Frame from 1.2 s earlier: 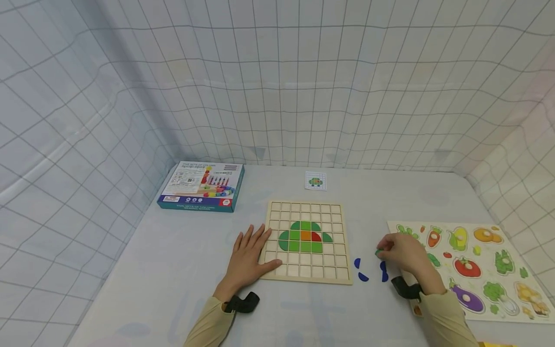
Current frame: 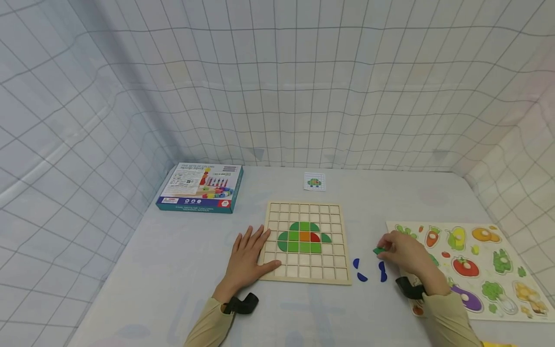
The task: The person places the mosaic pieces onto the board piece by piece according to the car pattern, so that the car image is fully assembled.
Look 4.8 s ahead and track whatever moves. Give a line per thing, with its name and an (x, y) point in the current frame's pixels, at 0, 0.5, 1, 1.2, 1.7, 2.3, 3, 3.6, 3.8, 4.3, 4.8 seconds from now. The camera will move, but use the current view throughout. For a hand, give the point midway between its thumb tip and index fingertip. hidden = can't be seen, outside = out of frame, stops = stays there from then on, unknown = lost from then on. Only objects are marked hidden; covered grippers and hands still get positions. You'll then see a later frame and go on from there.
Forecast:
green quarter-circle mosaic piece: (379, 251) (377, 251) (356, 244) (347, 241) (329, 246) stops
right hand: (370, 253) (366, 253) (344, 246) (336, 244) (323, 246) (321, 246) (318, 250) (328, 247) (342, 246) (345, 261) (347, 259)

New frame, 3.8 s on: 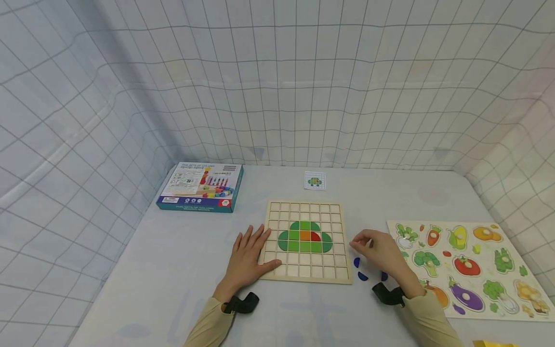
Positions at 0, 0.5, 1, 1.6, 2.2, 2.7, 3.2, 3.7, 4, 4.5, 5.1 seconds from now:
blue semicircle mosaic piece: (356, 262) (357, 260) (359, 257) (359, 258) (359, 260) (361, 260) (359, 259) (339, 252) (317, 252) (295, 253) (291, 257)
right hand: (343, 245) (346, 260) (348, 259) (350, 260) (350, 262) (353, 260) (353, 261) (329, 254) (308, 255) (287, 255) (282, 257)

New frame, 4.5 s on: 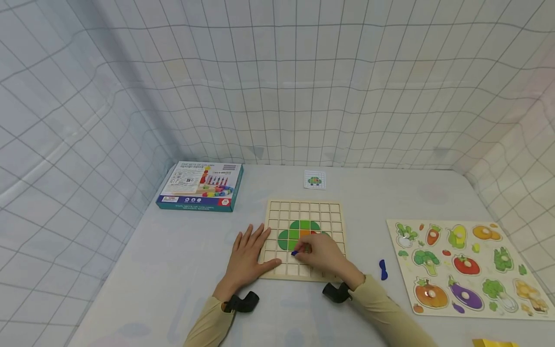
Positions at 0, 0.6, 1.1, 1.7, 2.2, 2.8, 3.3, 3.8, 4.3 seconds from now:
right hand: (287, 254) (282, 256) (282, 256) (283, 256) (282, 255) (311, 252) (346, 273) (350, 272) (352, 272)

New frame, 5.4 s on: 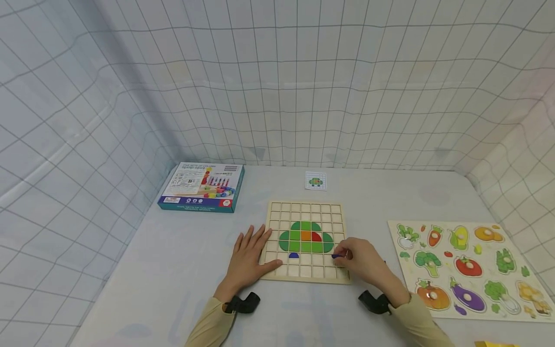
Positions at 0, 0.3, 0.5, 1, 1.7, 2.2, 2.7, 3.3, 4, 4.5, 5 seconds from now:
blue semicircle mosaic piece: (336, 256) (318, 254) (309, 253) (297, 257) (293, 259) stops
right hand: (325, 259) (308, 257) (301, 256) (289, 259) (285, 260) (285, 260) (284, 261) (295, 254) (360, 250) (375, 261) (369, 264)

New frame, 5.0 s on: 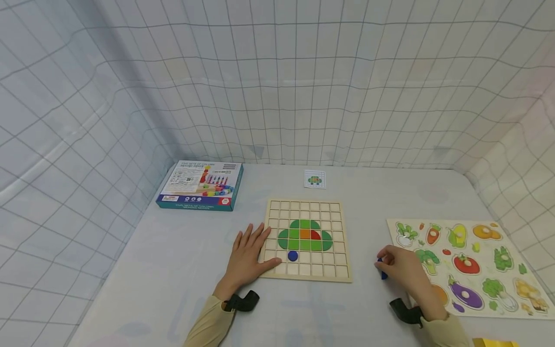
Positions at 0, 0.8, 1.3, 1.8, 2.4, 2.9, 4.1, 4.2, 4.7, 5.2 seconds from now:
blue semicircle mosaic piece: (380, 260) (374, 259) (373, 264) (373, 264) (370, 264) (358, 257) (315, 255) stops
right hand: (367, 262) (363, 262) (363, 264) (364, 265) (361, 265) (349, 260) (307, 255) stops

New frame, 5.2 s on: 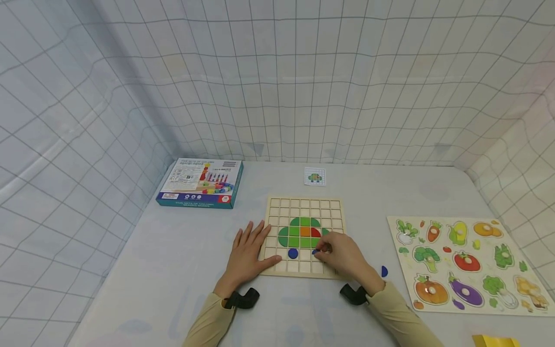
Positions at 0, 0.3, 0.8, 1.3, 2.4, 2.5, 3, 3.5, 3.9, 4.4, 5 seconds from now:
blue semicircle mosaic piece: (384, 272) (384, 272) (384, 272) (384, 269) (370, 270) (370, 270) (370, 270) (369, 271) (351, 260) (324, 257) (316, 257)
right hand: (308, 255) (323, 252) (366, 261) (366, 269) (359, 271) (360, 271) (360, 272) (358, 272) (339, 262) (315, 260) (309, 259)

